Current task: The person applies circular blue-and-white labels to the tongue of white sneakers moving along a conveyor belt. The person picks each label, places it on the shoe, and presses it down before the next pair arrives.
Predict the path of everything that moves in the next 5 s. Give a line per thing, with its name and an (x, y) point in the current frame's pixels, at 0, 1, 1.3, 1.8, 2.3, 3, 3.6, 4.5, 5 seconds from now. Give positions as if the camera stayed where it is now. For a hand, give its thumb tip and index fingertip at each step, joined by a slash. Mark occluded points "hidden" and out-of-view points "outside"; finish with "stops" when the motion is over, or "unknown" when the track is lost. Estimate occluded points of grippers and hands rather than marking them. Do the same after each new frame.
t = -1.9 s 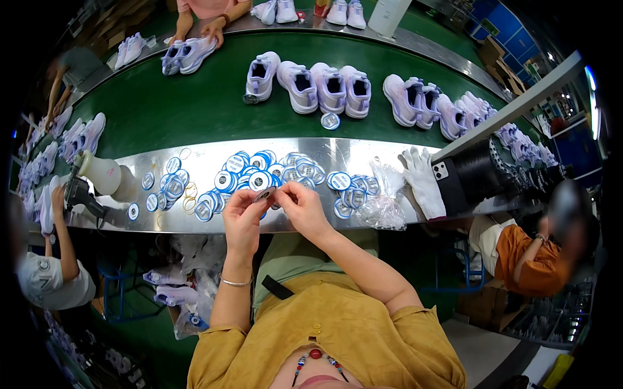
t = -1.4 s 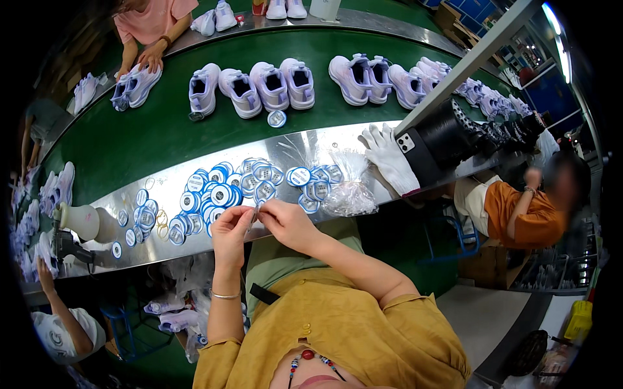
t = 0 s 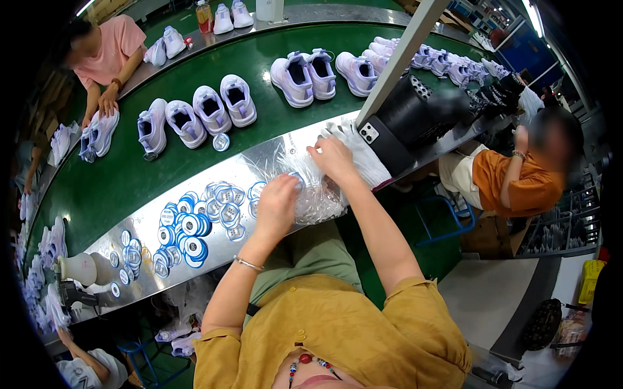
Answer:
round blue-and-white tag with dark center: hidden hidden hidden hidden hidden hidden hidden (219, 236) (210, 226)
round silver tag with blue rim: hidden hidden hidden (234, 199) (228, 210) (227, 216) (247, 231) (254, 243) (255, 241)
clear plastic loop fastener: (313, 148) (334, 113) (328, 130) (266, 193) (238, 200) (238, 205) (244, 221) (252, 238) (253, 234)
left hand: (295, 193)/(294, 180) (334, 205)/(326, 182) (282, 201)/(279, 189) (242, 205)/(231, 196) (234, 205)/(234, 205) (229, 209)/(232, 208) (240, 226)/(242, 223) (232, 243)/(211, 234) (212, 225)/(200, 225)
right hand: (314, 149)/(319, 149) (347, 104)/(343, 107) (337, 126)/(333, 124) (267, 199)/(268, 198) (240, 203)/(242, 203) (240, 204)/(245, 202) (250, 229)/(251, 225) (252, 240)/(255, 241) (254, 236)/(257, 237)

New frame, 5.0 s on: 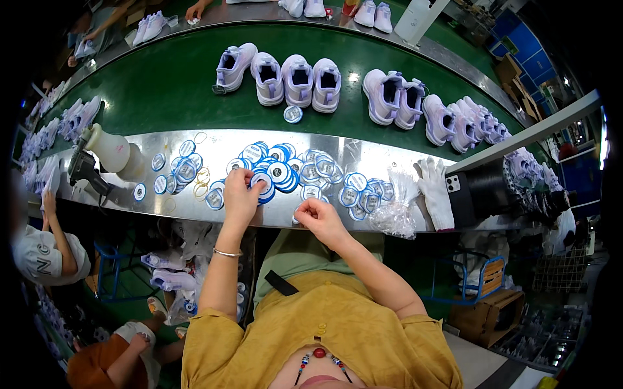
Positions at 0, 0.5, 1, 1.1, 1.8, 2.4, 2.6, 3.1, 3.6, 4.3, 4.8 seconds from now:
round blue-and-white tag with dark center: (261, 184) (259, 178) (277, 188) (283, 190) (345, 182) hidden hidden hidden (372, 118) (373, 115) hidden
round silver tag with blue rim: (296, 218) (297, 211) (294, 202) hidden hidden hidden hidden hidden hidden hidden hidden
clear plastic loop fastener: (297, 211) (297, 202) (293, 192) (294, 190) (348, 173) (379, 121) (375, 119) (368, 115) (374, 105) (369, 102) (363, 100)
left hand: (263, 184)/(252, 178) (257, 179)/(252, 179) (270, 188)/(266, 186) (273, 187)/(271, 188) (345, 174)/(346, 172) (369, 113)/(367, 114) (365, 112)/(365, 116) (363, 112)/(361, 114) (367, 102)/(366, 104) (364, 104)/(366, 103) (362, 107)/(363, 97)
right hand: (297, 213)/(299, 215) (298, 205)/(300, 209) (296, 192)/(299, 196) (298, 191)/(299, 195) (350, 180)/(347, 181) (391, 129)/(389, 127) (383, 124)/(383, 123) (377, 125)/(376, 122) (381, 113)/(381, 109) (374, 104)/(372, 102) (366, 104)/(365, 99)

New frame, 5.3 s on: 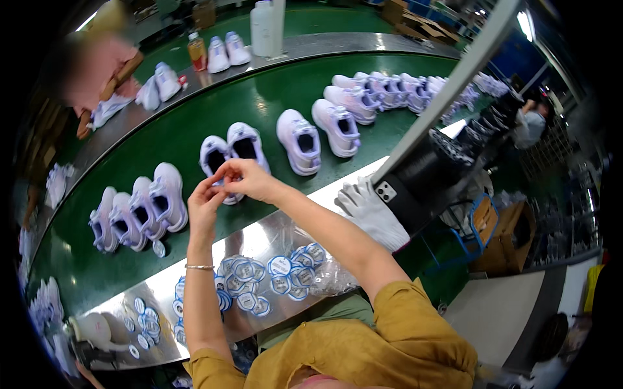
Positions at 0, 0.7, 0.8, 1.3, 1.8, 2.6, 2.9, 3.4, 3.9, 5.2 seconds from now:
white and lavender sneaker: (217, 160) (209, 168) (208, 168) (212, 192) (207, 194) (198, 200) (196, 202) (190, 204) (187, 205) (175, 209)
left hand: (225, 192)/(221, 175) (211, 177)/(198, 170) (216, 179)/(200, 170) (206, 195)/(195, 183) (201, 197)/(190, 186) (204, 198)/(204, 188) (206, 205)/(204, 194) (203, 207)/(201, 196) (203, 208)/(200, 199) (196, 218)/(194, 206)
right hand: (226, 189)/(220, 180) (223, 190)/(220, 181) (223, 197)/(221, 189) (225, 174)/(223, 163) (223, 182)/(219, 171) (205, 176)/(202, 176) (204, 189)/(196, 187) (195, 189)/(184, 178) (192, 190)/(186, 174) (189, 199)/(177, 181)

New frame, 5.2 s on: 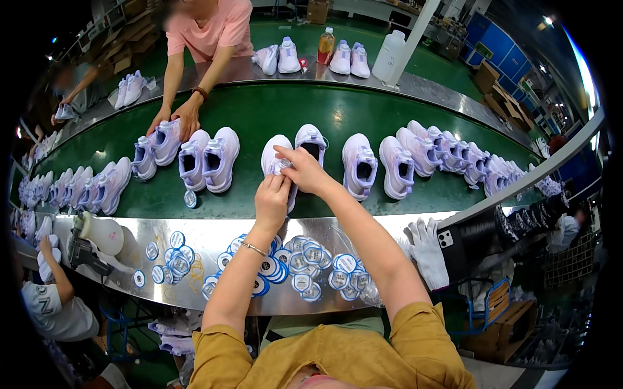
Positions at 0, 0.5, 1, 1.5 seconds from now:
white and lavender sneaker: (278, 171) (271, 172) (266, 173) (261, 172)
left hand: (286, 189)/(290, 178) (276, 190)/(279, 178) (268, 190)/(273, 178) (263, 189)/(266, 177)
right hand: (284, 169)/(280, 149) (276, 172)/(274, 155) (269, 168)/(265, 146) (259, 172)/(263, 157)

